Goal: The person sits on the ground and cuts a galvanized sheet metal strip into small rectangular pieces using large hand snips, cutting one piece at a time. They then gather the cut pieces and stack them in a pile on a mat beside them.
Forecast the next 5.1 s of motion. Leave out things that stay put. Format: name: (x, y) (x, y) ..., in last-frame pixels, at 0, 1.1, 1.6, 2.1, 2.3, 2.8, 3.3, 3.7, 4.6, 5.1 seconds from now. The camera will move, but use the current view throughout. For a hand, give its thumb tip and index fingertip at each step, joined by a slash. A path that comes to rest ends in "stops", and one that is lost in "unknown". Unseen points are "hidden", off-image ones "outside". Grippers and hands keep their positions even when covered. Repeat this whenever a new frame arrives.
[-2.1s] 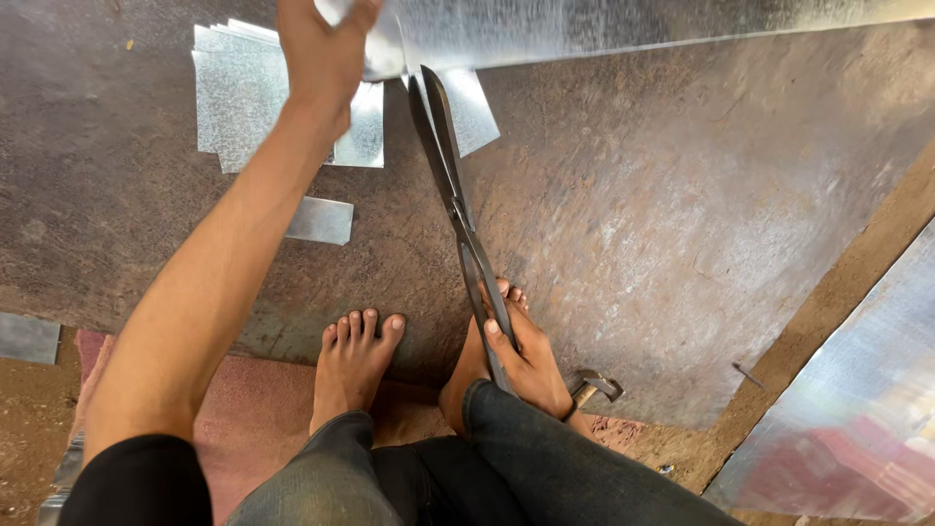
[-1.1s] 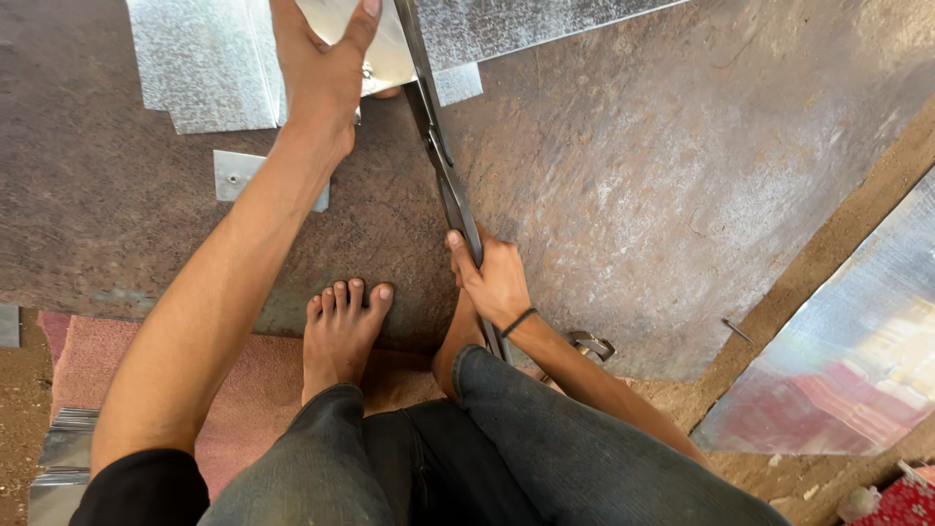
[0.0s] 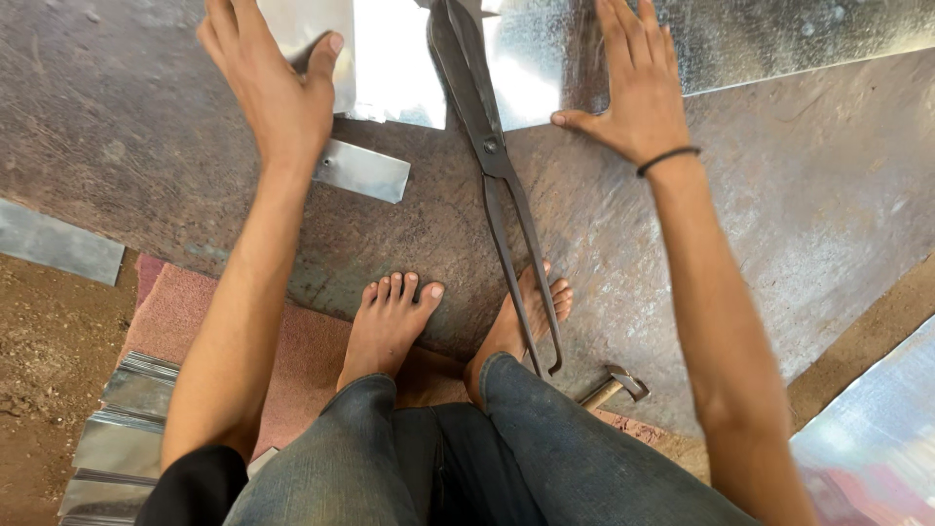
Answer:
large black hand snips: (494, 158) (517, 240) (535, 201) (530, 191) (531, 193) (524, 194) (517, 188) (519, 192) (511, 181) (511, 181)
long galvanized metal strip: (716, 44) (701, 107) (665, 82) (632, 59) (619, 79) (598, 90) (574, 96) (610, 107) (777, 74) (666, 120)
rectangular metal template with rivet: (314, 51) (469, 176) (475, 122) (481, 67) (489, 93) (483, 99) (480, 104) (471, 117) (338, 117) (439, 198)
left hand: (329, 40)/outside (486, 158)/(430, 137) unknown
right hand: (555, 119)/(607, 6) (505, 288)/(568, 246) (562, 314)/(560, 289) (557, 307)/(552, 270) (558, 308)/(552, 271) (535, 276)/(526, 273) (531, 263)/(525, 271) (525, 256)/(526, 271) (608, 82)/(632, 42) (530, 235)/(564, 207)

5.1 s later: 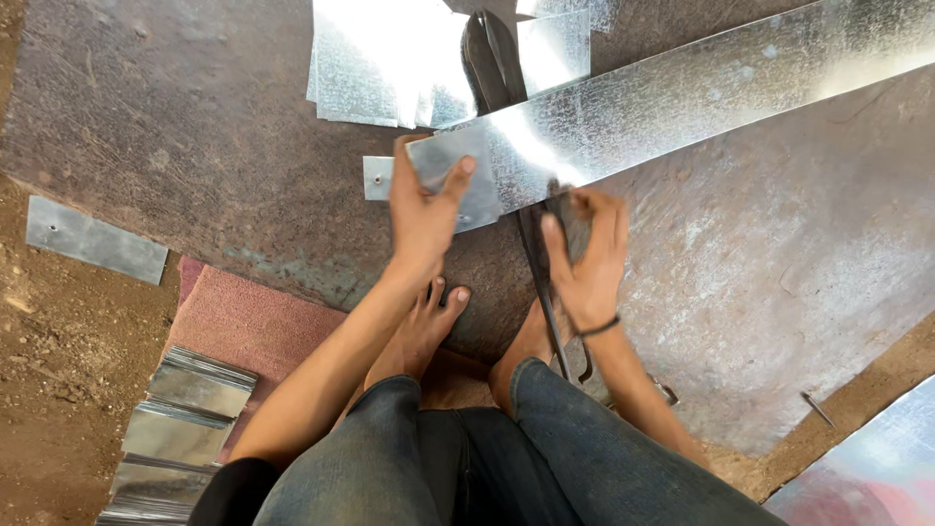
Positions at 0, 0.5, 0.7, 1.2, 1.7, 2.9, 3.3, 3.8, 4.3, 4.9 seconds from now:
large black hand snips: (527, 226) (550, 202) (561, 198) (556, 181) (548, 176) (531, 161) (517, 157) (517, 157) (517, 157) (560, 214)
long galvanized metal strip: (679, 99) (715, 60) (694, 15) (635, 70) (636, 70) (724, 53) (771, 28) (724, 86) (703, 100) (669, 89)
rectangular metal template with rivet: (456, 178) (480, 101) (486, 27) (510, 88) (504, 86) (469, 89) (339, 74) (380, 165) (475, 185) (493, 138)
left hand: (470, 158)/(437, 139) (498, 86)/(421, 37) outside/(440, 5) (501, 49)/(464, 53) (498, 41)/(465, 60) (476, 72)/(409, 25) (349, 57)/(291, 8) (387, 157)/(367, 136) (493, 172)/(453, 148) unknown
right hand: (543, 214)/(577, 187) (552, 276)/(579, 247) (576, 306)/(569, 292) (572, 294)/(567, 258) (559, 284)/(559, 250) (535, 264)/(547, 255) (610, 106)/outside (562, 91)/(588, 82) (523, 285)/(587, 239) (578, 334)/(574, 308)

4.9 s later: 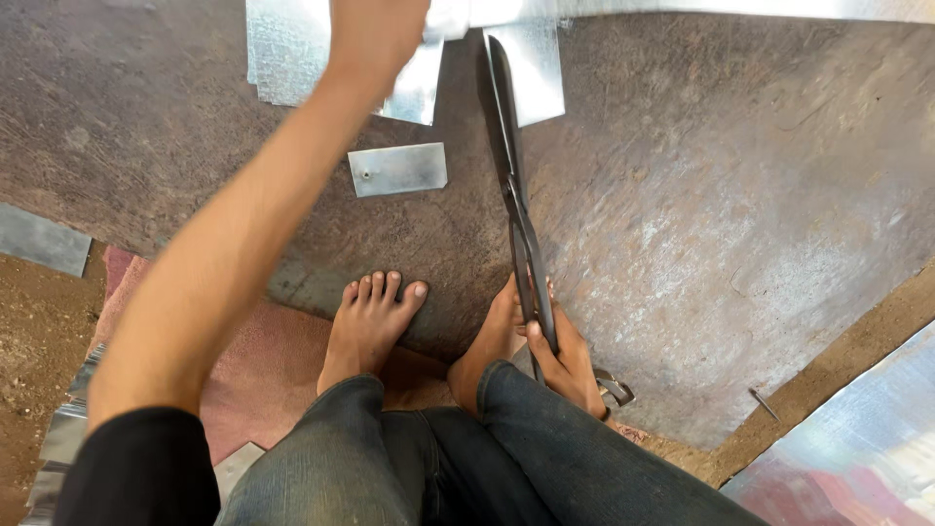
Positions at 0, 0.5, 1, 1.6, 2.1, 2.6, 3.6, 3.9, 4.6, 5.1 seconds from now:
large black hand snips: (514, 202) (509, 177) (511, 178) (510, 174) (496, 164) (485, 153) (485, 153) (499, 221) (508, 202) (507, 189)
long galvanized metal strip: (615, 76) (592, 68) (581, 78) (642, 73) (680, 49) (723, 35) (625, 94) (638, 92) (580, 58) (600, 83)
rectangular metal template with rivet: (446, 122) (462, 82) (472, 96) (464, 107) (415, 102) (300, 71) (418, 177) (424, 175) (442, 71) (462, 99)
small cut metal rectangle: hidden hidden hidden hidden (402, 50) (326, 67) hidden hidden hidden hidden
right hand: (529, 321)/(527, 296) (529, 307)/(531, 268) (515, 264)/(503, 262) (511, 240)/(503, 245) (504, 249)/(516, 243) (580, 111)/outside (487, 280)/(538, 243) (484, 272)/(532, 236) (530, 322)/(523, 289) (511, 289)/(523, 258)

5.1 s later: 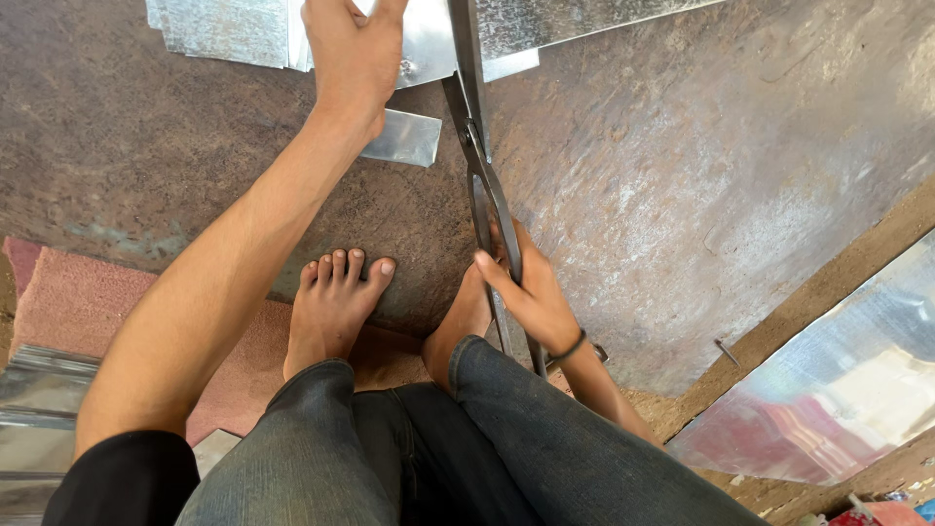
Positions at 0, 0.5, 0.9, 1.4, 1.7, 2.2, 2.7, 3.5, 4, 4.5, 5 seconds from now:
large black hand snips: (475, 146) (465, 156) (473, 157) (479, 157) (480, 157) (482, 161) (374, 34) (374, 34) (374, 34) (374, 34) (448, 156)
long galvanized metal strip: (577, 22) (475, 57) (554, 60) (611, 36) (636, 24) (664, 19) (653, 9) (654, 46) (585, 70) (591, 69) (613, 25)
rectangular metal template with rivet: (421, 41) (403, 60) (413, 80) (417, 119) (418, 122) (419, 137) (222, 31) (274, 127) (340, 152) (344, 142) (339, 66)
small cut metal rectangle: hidden hidden hidden (393, 30) (395, 34) (395, 49) (264, 13) outside outside outside hidden
left hand: outside/(367, 27) (381, 8)/(362, 21) (411, 51)/(332, 10) (419, 82)/(376, 47) (422, 86)/(365, 50) (424, 103)/(381, 62) outside (263, 101)/(246, 86) (340, 128)/(316, 118) (360, 123)/(325, 108) (356, 40)/outside
right hand: (482, 257)/(495, 222) (466, 218)/(472, 233) (471, 207)/(467, 217) (482, 216)/(470, 204) (475, 212)/(470, 212) (480, 207)/(477, 219) (483, 207)/(527, 207) (458, 66)/(490, 37) (366, 225)/(389, 124) (371, 205)/(385, 133) (443, 235)/(491, 192)

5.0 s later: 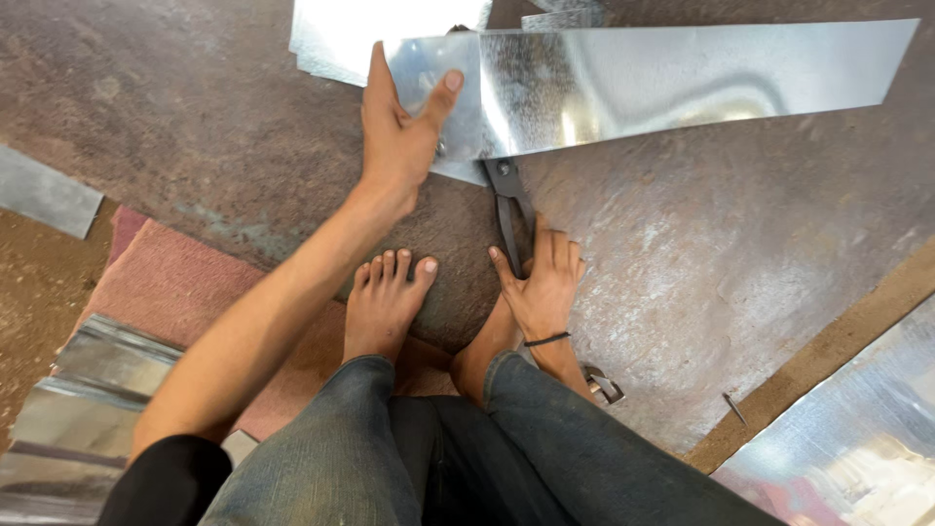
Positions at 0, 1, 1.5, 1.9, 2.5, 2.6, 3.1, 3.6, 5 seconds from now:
large black hand snips: (507, 183) (512, 186) (496, 193) (501, 200) (494, 206) (495, 201) (503, 221) (493, 214) (411, 179)
long galvanized metal strip: (672, 80) (644, 73) (525, 111) (594, 127) (595, 132) (604, 123) (634, 130) (657, 122) (706, 108)
rectangular metal template with rivet: (435, 96) (472, 84) (467, 109) (468, 128) (465, 151) (464, 151) (469, 179) (469, 180) hidden
small cut metal rectangle: hidden hidden hidden hidden (453, 92) (455, 88) (462, 123) (464, 123) (570, 88)
left hand: (458, 75)/(386, 27) (476, 48)/(440, 16) (456, 70)/(426, 64) (477, 95)/(404, 61) (478, 130)/(447, 100) (476, 136)/(447, 104) (480, 172)/(445, 135) (479, 171)/(457, 138) (541, 366)/(541, 368)
right hand: (493, 253)/(539, 219) (528, 255)/(533, 227) (514, 235)/(508, 252) (512, 234)/(500, 243) (506, 276)/(505, 254) (516, 302)/(529, 258) (512, 294)/(519, 256) (513, 274)/(500, 264) (608, 366)/(629, 360)

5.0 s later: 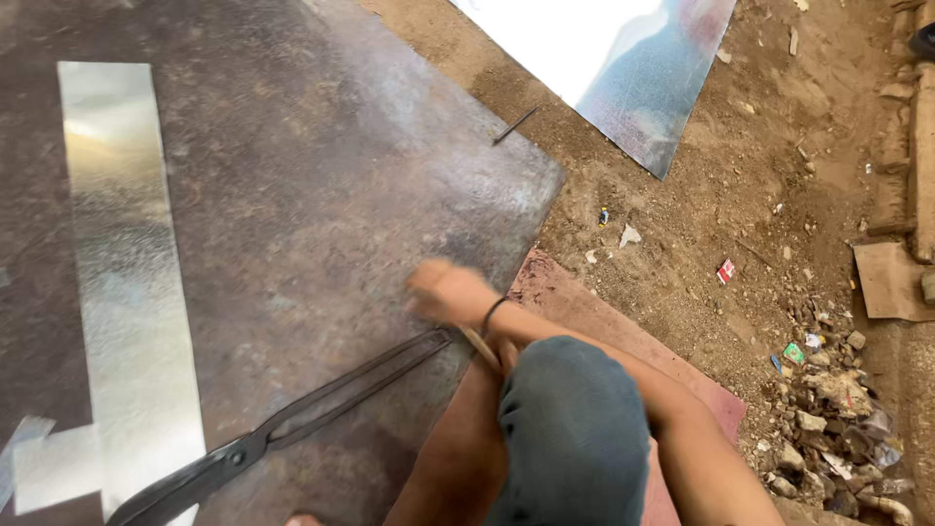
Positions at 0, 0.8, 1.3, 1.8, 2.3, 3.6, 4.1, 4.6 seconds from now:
large shiny metal sheet: (614, 58) (611, 132) (736, 105) outside outside hidden outside hidden
left hand: (454, 344)/(461, 338) (432, 396)/(451, 393) (457, 373)/(472, 371) (463, 161)/(457, 120) outside unknown
right hand: (416, 312)/(412, 288) (652, 174)/(656, 186) (736, 91)/(739, 109) (651, 86)/(656, 97) outside outside unknown

